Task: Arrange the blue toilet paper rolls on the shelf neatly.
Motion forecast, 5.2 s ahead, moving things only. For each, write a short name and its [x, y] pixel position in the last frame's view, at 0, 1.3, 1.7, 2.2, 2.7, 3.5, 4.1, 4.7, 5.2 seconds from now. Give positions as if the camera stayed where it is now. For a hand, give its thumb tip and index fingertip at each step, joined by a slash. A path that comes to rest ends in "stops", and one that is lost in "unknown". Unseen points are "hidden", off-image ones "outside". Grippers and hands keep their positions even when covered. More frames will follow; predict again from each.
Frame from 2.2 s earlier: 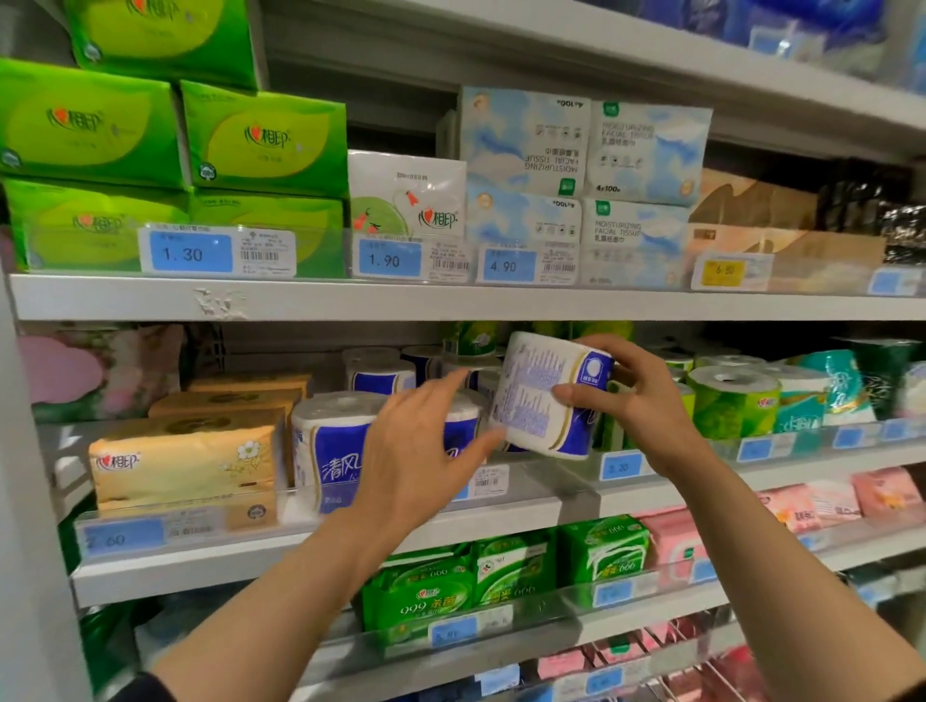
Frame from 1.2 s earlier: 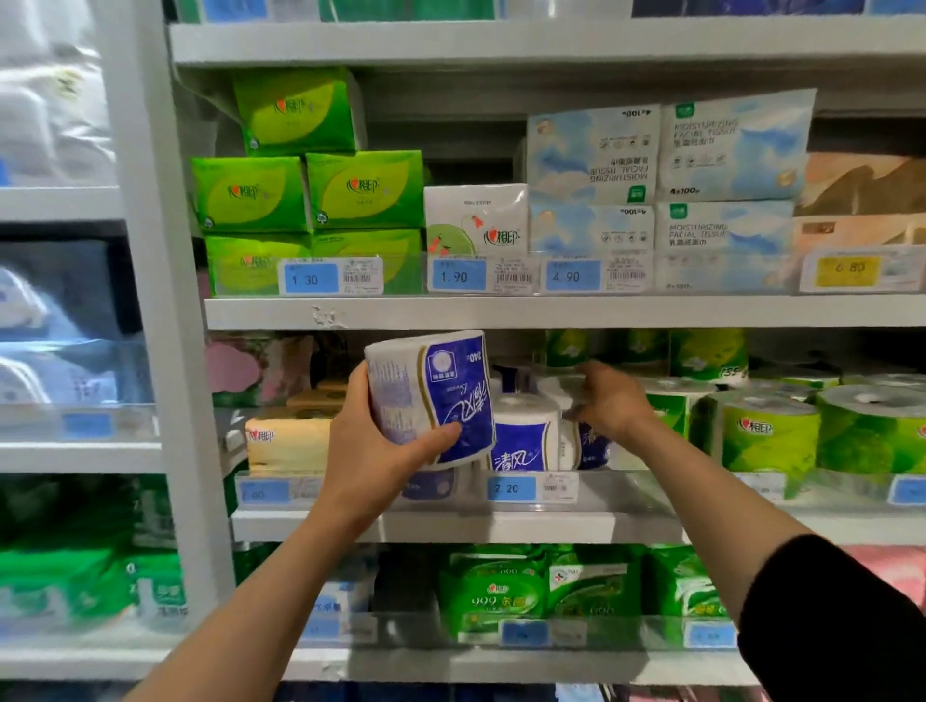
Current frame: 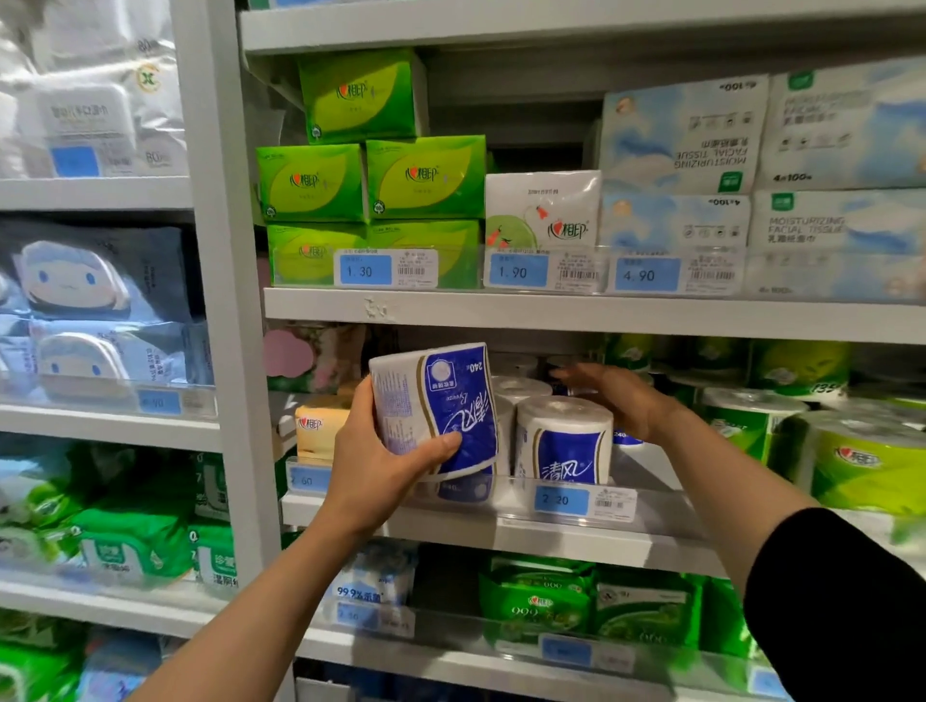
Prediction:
blue and white toilet paper roll: [435, 412] [656, 461] [652, 473] [656, 469] [660, 463] [659, 462] [714, 402] [685, 427] [665, 465]
blue and white toilet paper roll: [615, 420] [615, 392] stops
left hand: [459, 442]/[410, 379] [511, 423]/[505, 389] [513, 422]/[505, 386] [509, 431]/[506, 387] [569, 428]/[573, 401] [601, 437]/[598, 399] [729, 418]/[646, 343] [659, 466]/[661, 354] [577, 448]/[582, 411]
right hand: [573, 366]/[549, 377] [642, 469]/[674, 413] [569, 453]/[586, 399] [572, 412]/[573, 419] [642, 439]/[649, 410] [672, 453]/[675, 428] [754, 407]/[718, 418] [676, 427]/[687, 366] [656, 454]/[670, 409]

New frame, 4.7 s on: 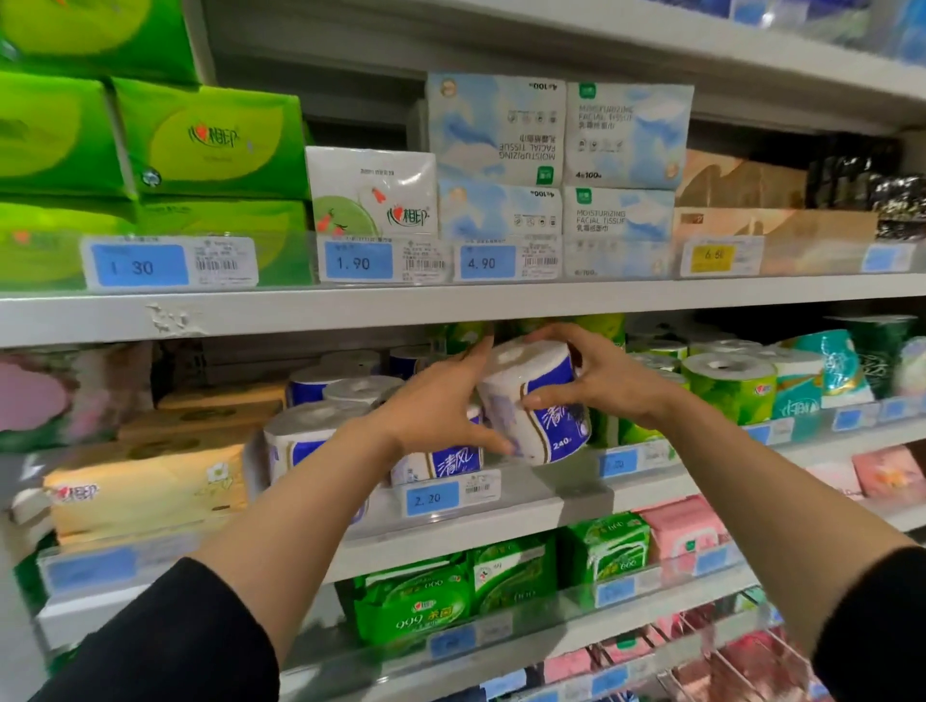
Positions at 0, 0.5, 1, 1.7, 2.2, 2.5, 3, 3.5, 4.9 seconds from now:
blue and white toilet paper roll: [534, 402] [518, 439] stops
left hand: [518, 443]/[505, 338] [441, 442]/[439, 403] [474, 389]/[463, 393] [451, 386]/[443, 384] [456, 386]/[448, 382] [453, 386]/[443, 383] [321, 386]/[329, 379] [315, 389]/[327, 376] [379, 379]/[369, 377]
right hand: [528, 404]/[527, 346] [511, 431]/[514, 386] [498, 362]/[475, 359] [475, 380]/[462, 370] [473, 382]/[476, 390] [472, 375]/[471, 381] [408, 415]/[386, 396] [371, 390]/[358, 389] [446, 375]/[428, 373]

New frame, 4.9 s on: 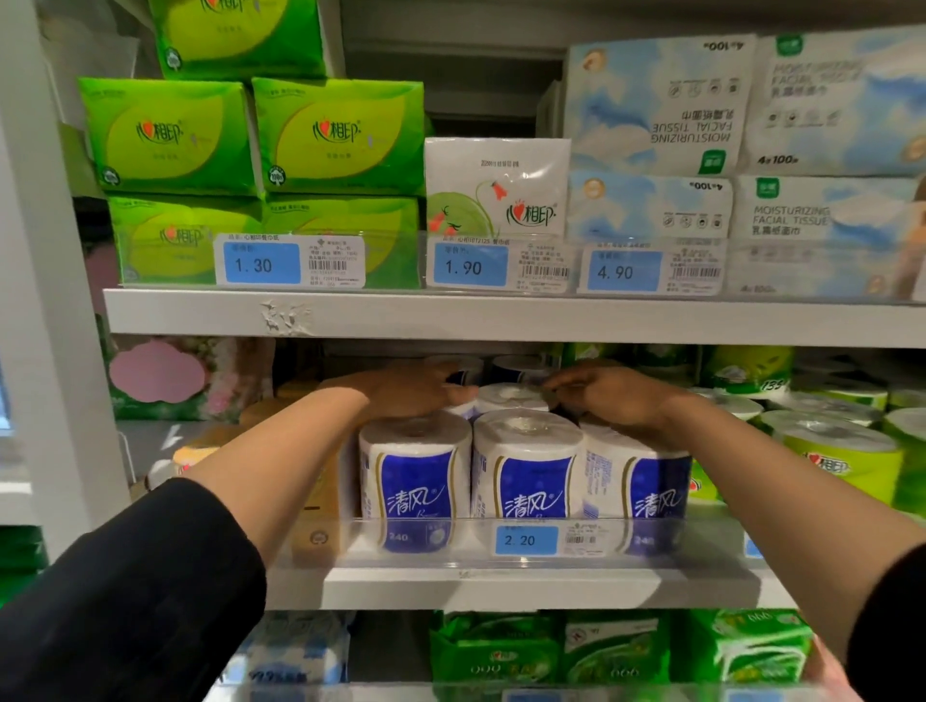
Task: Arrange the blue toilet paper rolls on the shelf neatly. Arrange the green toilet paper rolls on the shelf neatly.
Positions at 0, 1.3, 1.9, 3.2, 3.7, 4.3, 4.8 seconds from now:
blue and white toilet paper roll: [638, 488] [655, 490] [658, 491] [652, 486] stops
light green toilet paper roll: [836, 460] [796, 473] [761, 478] [808, 434] [800, 412] [831, 419] [871, 433]
light green toilet paper roll: hidden hidden [855, 473] [855, 473] [865, 441] [858, 448] [854, 471]
left hand: [479, 392]/[469, 388] [699, 468]/[699, 409] [699, 479]/[704, 406] [790, 417]/[771, 362] [751, 385]/[719, 346] [754, 382]/[742, 341] [798, 403]/[764, 355]
right hand: [554, 395]/[534, 390] [818, 493]/[785, 427] [779, 485]/[756, 446] [842, 415]/[808, 390] [753, 450]/[733, 409] [743, 461]/[734, 392] [895, 475]/[849, 435]

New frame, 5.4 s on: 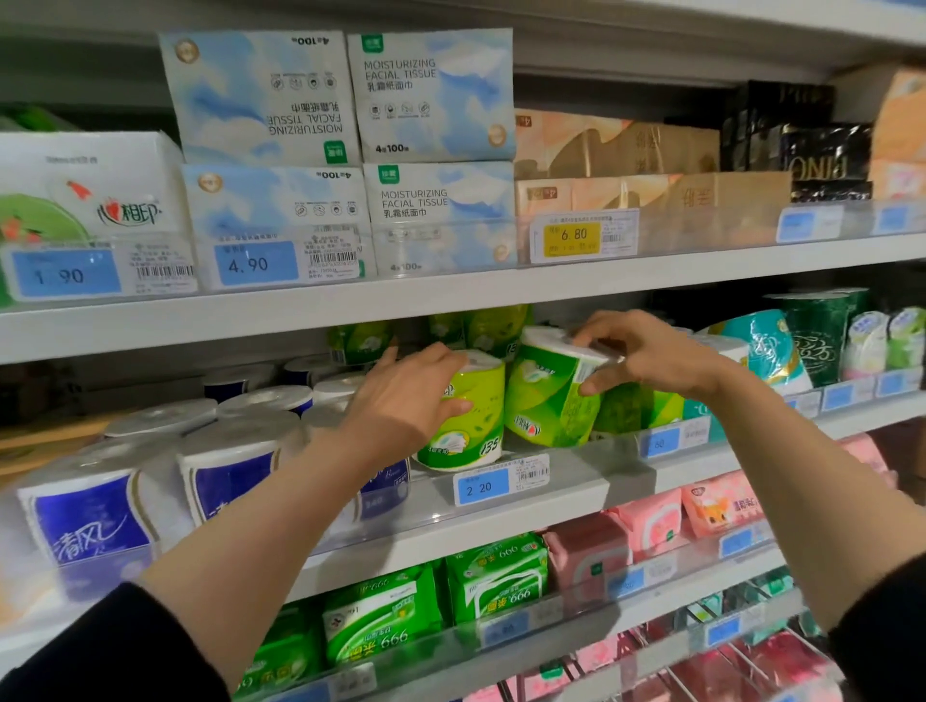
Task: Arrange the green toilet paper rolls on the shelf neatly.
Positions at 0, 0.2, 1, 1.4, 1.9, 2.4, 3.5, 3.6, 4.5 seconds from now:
light green toilet paper roll: [460, 411] [454, 426] [424, 434] [424, 434] [440, 434] [429, 436] [388, 445] stops
light green toilet paper roll: [556, 388] [565, 371] [570, 374] [584, 381] [547, 383] [524, 404] [546, 410] stops
left hand: [470, 395]/[468, 351] [464, 429]/[462, 377] [556, 380]/[548, 347] [535, 399]/[512, 319] [463, 442]/[444, 390] [454, 443]/[439, 382] [343, 379]/[343, 342] [273, 394]/[276, 375] [199, 415]/[205, 407]
right hand: [576, 395]/[570, 363] [599, 388]/[603, 364] [602, 402]/[619, 322] [568, 406]/[605, 304] [521, 390]/[579, 315] [504, 399]/[525, 348] [478, 395]/[469, 360] [385, 392]/[394, 370] [266, 410]/[296, 395]

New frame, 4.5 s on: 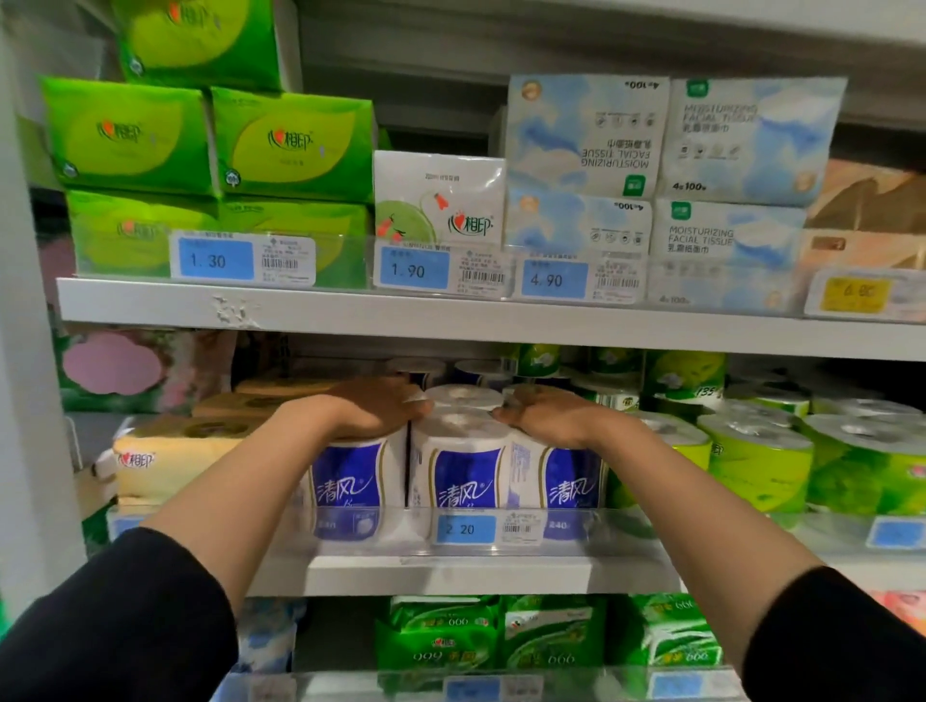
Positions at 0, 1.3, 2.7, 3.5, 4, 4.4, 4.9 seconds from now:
light green toilet paper roll: [666, 460] [681, 474] [669, 472] [666, 475] [663, 472] [629, 451] [608, 445]
large green toilet paper roll: [861, 466] [861, 466] [831, 462] [880, 423] [898, 447] [800, 449] [709, 444]
left hand: [433, 400]/[423, 393] [668, 461]/[675, 412] [692, 506]/[702, 407] [717, 487]/[729, 415] [740, 489]/[710, 407] [627, 453]/[635, 414] [614, 429]/[611, 404]
right hand: [487, 408]/[497, 397] [723, 433]/[717, 411] [807, 474]/[815, 430] outside outside [852, 453]/[867, 406] [746, 432]/[746, 391]

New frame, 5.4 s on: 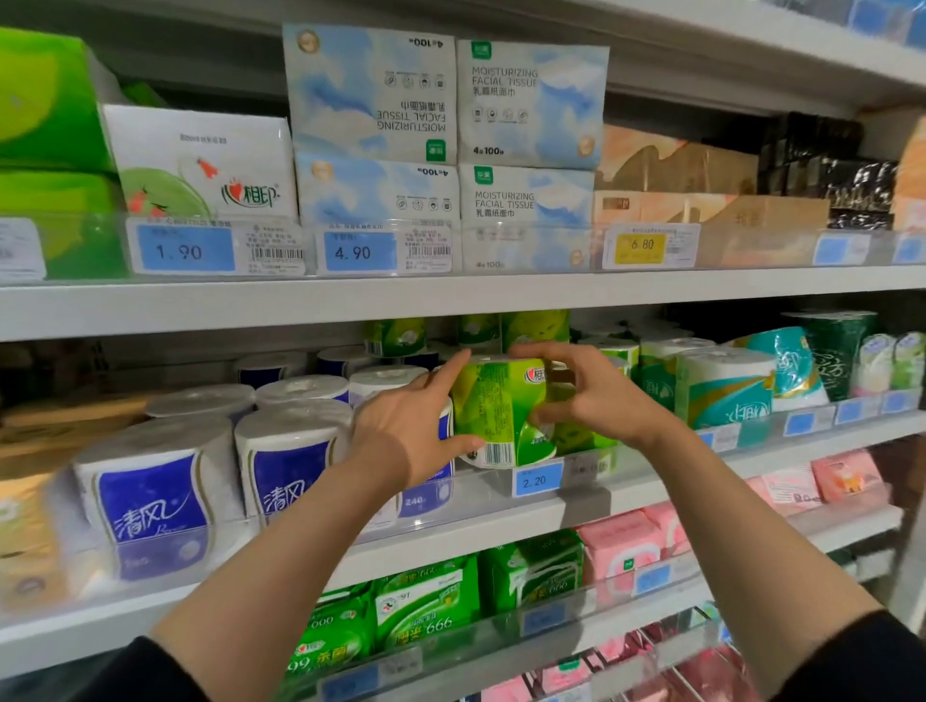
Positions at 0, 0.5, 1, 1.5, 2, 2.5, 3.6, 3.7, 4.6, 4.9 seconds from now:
light green toilet paper roll: [467, 392] [468, 373] stops
light green toilet paper roll: [579, 420] [579, 420] [582, 415] [583, 412] [588, 413] stops
large green toilet paper roll: [501, 411] [495, 437] [509, 422] [506, 423] [508, 422] [482, 428] stops
green and white toilet paper roll: [615, 356] [615, 356] [615, 356] [615, 356] [647, 381] [649, 401] [637, 391] [635, 391] [641, 401] [641, 401]
left hand: [486, 433]/[468, 338] [474, 424]/[480, 363] [543, 438]/[519, 374] [527, 434]/[504, 402] [533, 441]/[524, 387] [591, 410]/[561, 389] stops
right hand: [521, 416]/[503, 354] [515, 431]/[500, 389] [591, 421]/[586, 388] [598, 418]/[587, 390] [627, 369]/[616, 361] [616, 376]/[604, 358] [604, 390]/[596, 369] [601, 389]/[592, 366] [521, 340]/[551, 316] [520, 341]/[545, 325]

